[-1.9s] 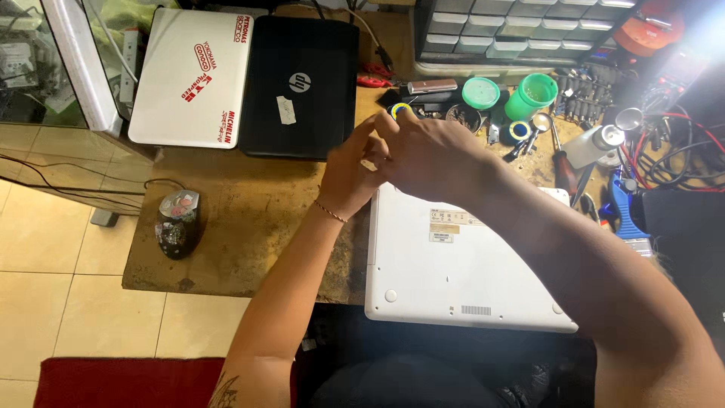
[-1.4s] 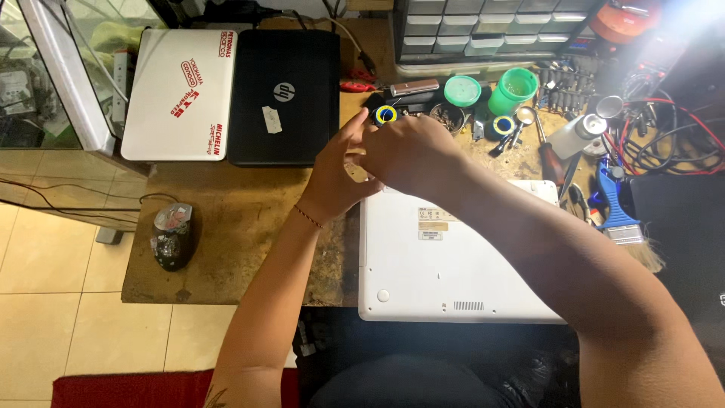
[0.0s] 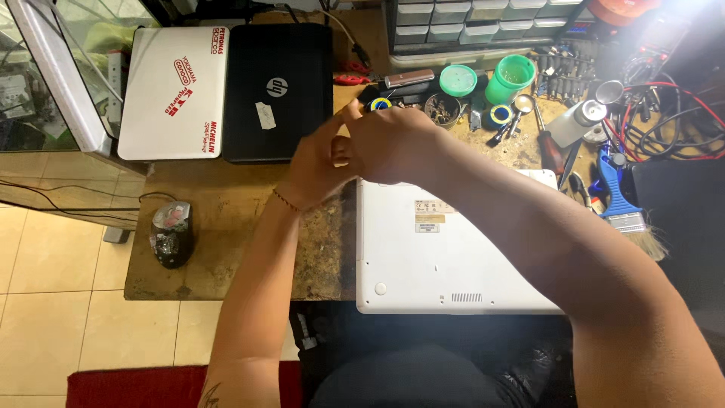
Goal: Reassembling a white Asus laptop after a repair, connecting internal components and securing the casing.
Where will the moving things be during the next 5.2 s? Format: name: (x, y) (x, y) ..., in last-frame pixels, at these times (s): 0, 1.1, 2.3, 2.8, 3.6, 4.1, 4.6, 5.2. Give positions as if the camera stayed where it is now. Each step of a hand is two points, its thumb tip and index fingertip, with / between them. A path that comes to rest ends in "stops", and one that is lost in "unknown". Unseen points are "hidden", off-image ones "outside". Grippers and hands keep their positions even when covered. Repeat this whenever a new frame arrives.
black and silver precision screwdriver: hidden hidden (365, 169) (365, 170) (364, 170) hidden hidden (376, 158)
left hand: (370, 165)/(355, 109) (318, 184)/(323, 186) (308, 189)/(307, 182) (305, 168)/(303, 158) (335, 198)/(337, 195) (305, 177)/(306, 176) (314, 178)/(310, 186) (345, 186)/(354, 198)
right hand: (357, 157)/(359, 110) (358, 166)/(362, 134) (356, 145)/(387, 149) (357, 148)/(384, 142) (358, 143)/(381, 146) (358, 154)/(373, 149) (355, 143)/(379, 143) (380, 156)/(380, 154)

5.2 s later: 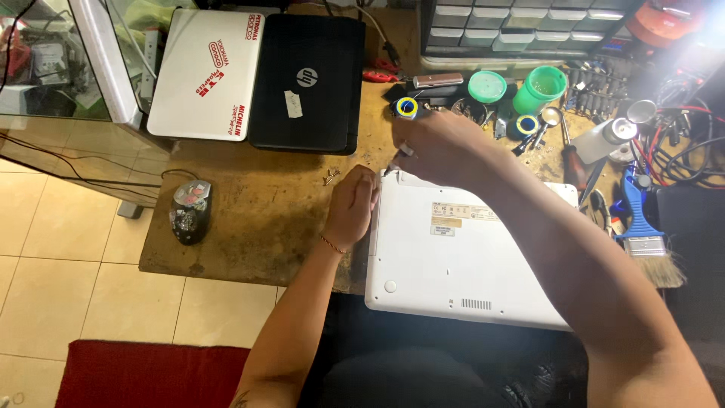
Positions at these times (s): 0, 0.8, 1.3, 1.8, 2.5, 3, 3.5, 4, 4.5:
black and silver precision screwdriver: (401, 154) (490, 187) (489, 190) (489, 190) (488, 192) (485, 192) (483, 191) (482, 191) (449, 204)
left hand: (365, 179)/(373, 192) (434, 182)/(436, 180) (434, 184)/(434, 185) (432, 194)/(430, 188) (439, 194)/(439, 190) (434, 191)/(436, 188) (433, 191)/(434, 187) (429, 190)/(426, 191) (418, 184)/(416, 188)
right hand: (406, 153)/(406, 150) (492, 189)/(510, 186) (492, 192)/(510, 185) (489, 196)/(508, 189) (486, 195)/(506, 191) (487, 194)/(500, 191) (487, 192)/(500, 190) (485, 192)/(498, 190) (450, 212)/(445, 195)

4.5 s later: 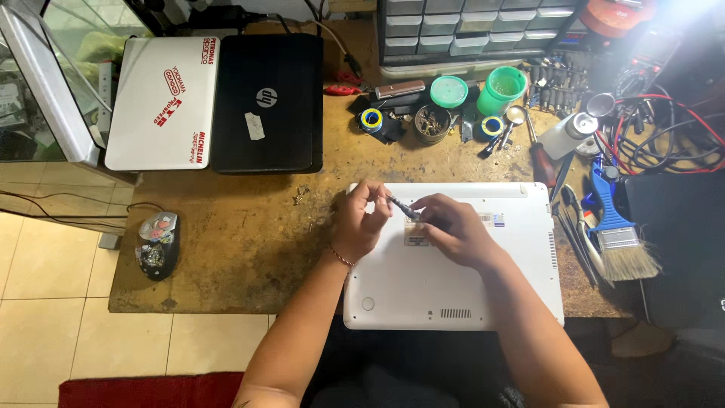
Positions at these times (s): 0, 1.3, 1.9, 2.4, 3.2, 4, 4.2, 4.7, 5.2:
black and silver precision screwdriver: (417, 215) (485, 221) (487, 217) (491, 214) (476, 183) (504, 202) (510, 199) (508, 201) (478, 188)
small laptop screw: hidden hidden hidden hidden hidden (441, 188) (444, 186) (444, 191) (418, 193)
left hand: (384, 199)/(382, 203) (486, 228)/(473, 229) (487, 230)/(476, 232) (486, 229)/(475, 232) (435, 181)/(437, 180) (441, 185)/(440, 183) (442, 189)/(442, 186) (445, 194)/(444, 191) (397, 181)/(409, 171)
right hand: (419, 223)/(413, 206) (494, 191)/(478, 210) (496, 192)/(469, 206) (504, 200)/(479, 205) (482, 201)/(479, 159) (522, 200)/(530, 200) (529, 196)/(539, 199) (525, 200)/(541, 196) (488, 189)/(504, 182)

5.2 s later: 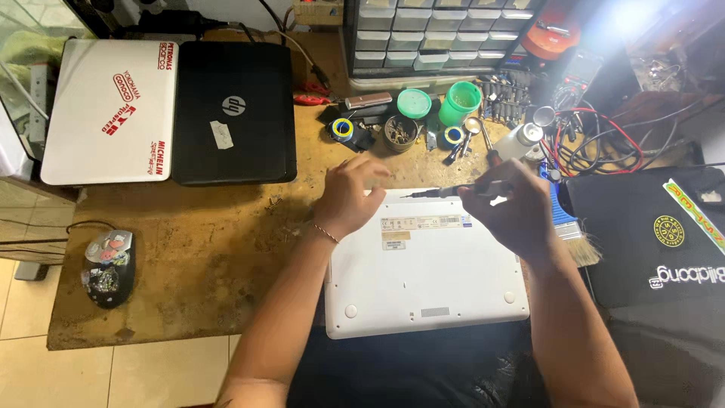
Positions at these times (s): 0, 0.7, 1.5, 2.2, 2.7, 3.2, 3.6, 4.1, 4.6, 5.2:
black and silver precision screwdriver: (458, 190) (425, 192) (402, 196) (400, 199) (398, 201) (406, 191) (402, 197) (433, 194) (469, 209) (467, 212)
small laptop screw: (402, 197) (385, 204) hidden hidden hidden hidden hidden hidden hidden hidden
left hand: (378, 187)/(389, 177) (376, 212)/(378, 212) (405, 205)/(389, 171) (409, 192)/(384, 179) (409, 207)/(388, 177) (405, 194)/(381, 181) (346, 208)/(334, 209) (266, 221)/(268, 212) (266, 220)/(269, 214) (268, 210)/(268, 209)
right hand: (466, 192)/(482, 184) (423, 194)/(434, 184) (398, 182)/(415, 167) (394, 176)/(419, 166) (398, 179)/(418, 170) (402, 193)/(414, 169) (408, 188)/(419, 181) (448, 199)/(446, 189) (477, 207)/(480, 203) (480, 212)/(482, 208)

